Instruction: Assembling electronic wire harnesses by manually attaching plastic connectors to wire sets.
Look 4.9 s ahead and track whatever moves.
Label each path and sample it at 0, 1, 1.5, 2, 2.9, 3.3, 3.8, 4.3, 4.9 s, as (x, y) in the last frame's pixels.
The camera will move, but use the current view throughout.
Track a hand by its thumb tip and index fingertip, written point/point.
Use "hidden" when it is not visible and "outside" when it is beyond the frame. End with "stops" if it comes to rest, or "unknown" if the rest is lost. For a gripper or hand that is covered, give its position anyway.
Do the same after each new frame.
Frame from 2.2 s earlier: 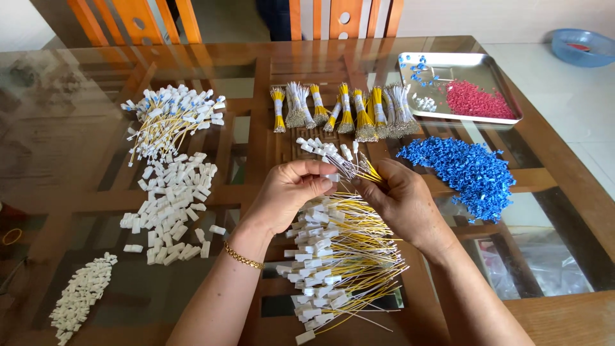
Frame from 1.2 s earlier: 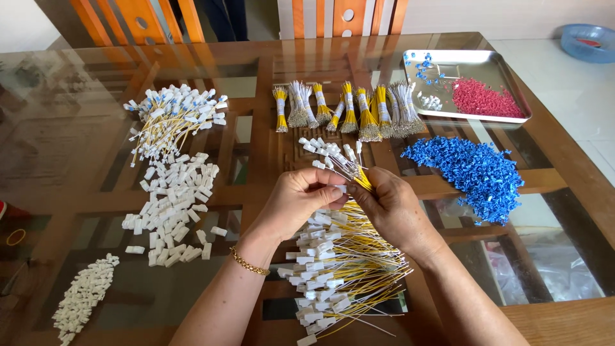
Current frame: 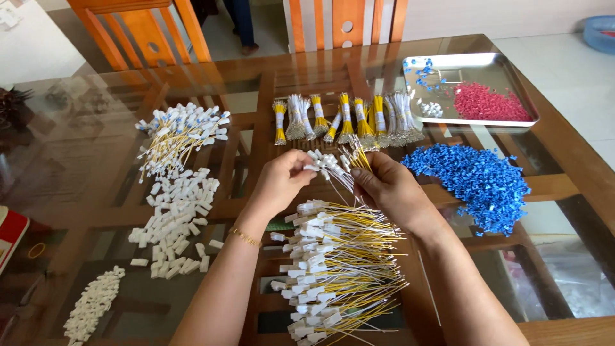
bunch of yellow wires: (360, 160) (352, 169) (350, 168) (345, 174) (411, 131) (387, 142) (364, 159) (348, 168) (346, 171)
white connector with wire: (311, 167) (322, 176) (326, 179) (327, 183) (308, 202) hidden hidden hidden hidden
white connector with wire: hidden hidden hidden hidden hidden (317, 173) (314, 166) (323, 174) (327, 182)
left hand: (311, 176)/(313, 165) (315, 175)/(323, 163) (321, 179)/(326, 169) (324, 181)/(327, 174) (308, 203)/(311, 196) (315, 179)/(322, 175) (310, 172)/(316, 168) (312, 173)/(318, 166) (319, 180)/(322, 173)
right hand: (353, 169)/(352, 177) (340, 185)/(349, 199) (340, 182)/(347, 195) (336, 192)/(347, 198) (398, 139)/(390, 150) (372, 152)/(378, 157) (347, 177)/(349, 183) (332, 186)/(339, 196) (331, 195)/(341, 196)

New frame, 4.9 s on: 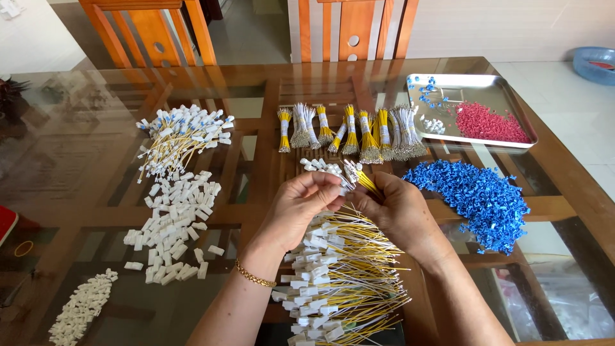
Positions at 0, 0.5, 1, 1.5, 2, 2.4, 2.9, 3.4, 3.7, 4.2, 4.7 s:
bunch of yellow wires: (365, 181) (362, 179) (429, 144) (400, 164) (368, 177) (365, 181) (367, 175) (357, 184) (361, 178) (405, 150) (390, 166)
white connector with wire: (342, 190) (344, 193) (325, 192) (325, 192) hidden hidden hidden hidden hidden hidden hidden
white connector with wire: hidden hidden hidden (314, 172) (328, 181) (332, 186) (336, 187) (339, 192) (335, 191) (324, 191) (324, 191)
left hand: (337, 188)/(339, 181) (338, 188)/(339, 184) (307, 184)/(309, 176) (310, 177)/(313, 171) (326, 187)/(329, 176) (331, 192)/(332, 178) (335, 191)/(336, 179) (340, 198)/(340, 184) (334, 195)/(337, 183) (324, 173)/(324, 164) (329, 174)/(327, 164)
right hand: (348, 204)/(358, 206) (348, 200)/(361, 207) (413, 153)/(404, 153) (379, 171)/(379, 179) (359, 188)/(361, 198) (359, 195)/(361, 206) (358, 193)/(363, 204) (352, 201)/(356, 205) (356, 189)/(357, 199) (395, 162)/(398, 172) (373, 179)/(372, 184)

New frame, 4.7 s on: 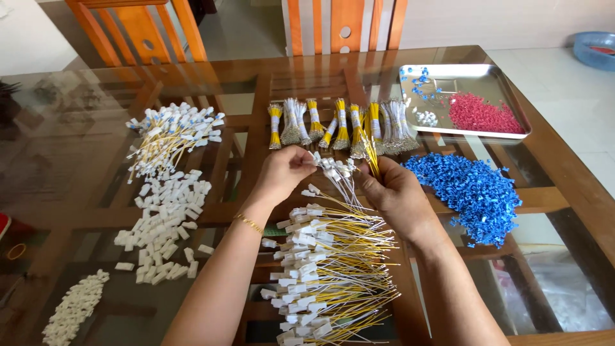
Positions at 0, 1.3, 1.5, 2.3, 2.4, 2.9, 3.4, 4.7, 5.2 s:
bunch of yellow wires: (373, 161) (353, 178) (353, 177) (344, 181) (344, 181) (407, 139) (390, 149) (349, 181) (346, 187)
white connector with wire: (316, 161) (322, 185) (323, 187) (327, 189) (329, 189) (309, 192) hidden hidden hidden
left hand: (315, 171)/(313, 161) (312, 184)/(317, 171) (314, 185)/(318, 173) (321, 187)/(323, 180) (322, 187)/(324, 181) (306, 201)/(307, 194) (330, 185)/(326, 183) (312, 186)/(316, 177) (313, 186)/(316, 179)
right hand: (355, 175)/(356, 181) (335, 198)/(343, 199) (336, 200)/(349, 202) (337, 196)/(344, 198) (336, 192)/(342, 195) (388, 150)/(380, 151) (369, 161)/(372, 163) (329, 201)/(352, 207) (333, 201)/(351, 206)

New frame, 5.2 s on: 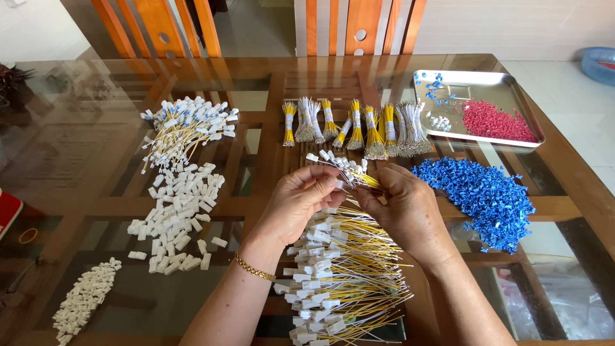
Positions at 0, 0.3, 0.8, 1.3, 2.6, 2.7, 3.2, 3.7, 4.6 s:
bunch of yellow wires: (369, 181) (365, 180) (358, 181) (362, 175) (382, 160) (377, 168) (369, 172) (366, 170) (374, 176)
white connector with wire: (339, 185) (342, 188) (342, 186) (344, 190) (486, 276) stops
white connector with wire: (312, 158) (312, 158) (312, 158) (312, 158) (325, 145) (344, 168) (346, 180) stops
left hand: (334, 179)/(336, 172) (337, 182)/(340, 175) (336, 182)/(338, 175) (341, 183)/(341, 179) (327, 146)/(331, 138) (343, 168)/(349, 163) (343, 179)/(345, 176) (341, 178)/(343, 176) (337, 176)/(343, 166)
right hand: (355, 194)/(373, 199) (353, 192)/(365, 202) (354, 191)/(361, 195) (363, 187)/(365, 199) (370, 173)/(371, 179) (361, 181)/(363, 187) (360, 187)/(362, 191) (358, 185)/(360, 188) (360, 191)/(366, 199)

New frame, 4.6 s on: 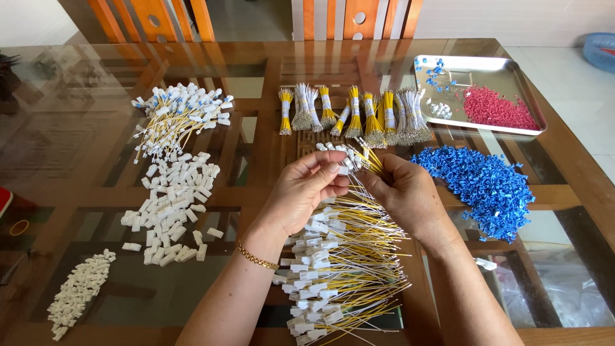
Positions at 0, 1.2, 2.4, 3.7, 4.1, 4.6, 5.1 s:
bunch of yellow wires: (374, 163) (450, 118) (384, 154) (377, 163) (372, 162) (366, 163) (417, 126)
white connector with wire: (343, 169) (323, 179) hidden hidden hidden hidden hidden
white connector with wire: hidden hidden (350, 160) (341, 170) (344, 171) (346, 173) (324, 179)
left hand: (336, 164)/(343, 154) (324, 166)/(326, 159) (346, 152)/(350, 140) (332, 162)/(339, 161) (335, 165)/(341, 163) (341, 168)/(340, 167) (329, 183)/(326, 177)
right hand: (360, 179)/(366, 188) (444, 124)/(426, 126) (373, 169)/(374, 180) (359, 177)/(367, 185) (362, 176)/(365, 184) (357, 178)/(367, 187) (407, 140)/(401, 139)

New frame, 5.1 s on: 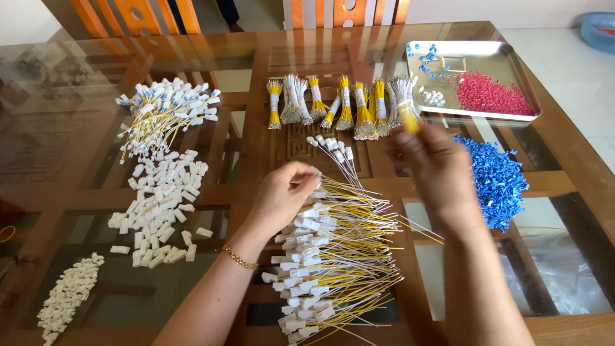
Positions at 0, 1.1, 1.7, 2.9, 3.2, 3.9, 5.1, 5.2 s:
bunch of yellow wires: (409, 120) (390, 149) (353, 163) (362, 171) (355, 167) (345, 171) (417, 118) (412, 125)
white connector with wire: hidden (348, 145) (330, 170) (330, 173) (333, 180) (333, 179) (314, 173) (314, 173)
left hand: (321, 181)/(318, 174) (352, 148)/(355, 142) (326, 169)/(331, 168) (324, 162)/(332, 166) (330, 168)/(334, 171) (333, 167)/(338, 169) (310, 157)/(315, 150) (309, 149)/(316, 140)
right hand: (399, 135)/(394, 135) (372, 162)/(375, 159) (340, 173)/(345, 188) (350, 190)/(357, 192) (344, 189)/(353, 196) (341, 191)/(343, 188) (412, 132)/(399, 134) (408, 136)/(397, 140)

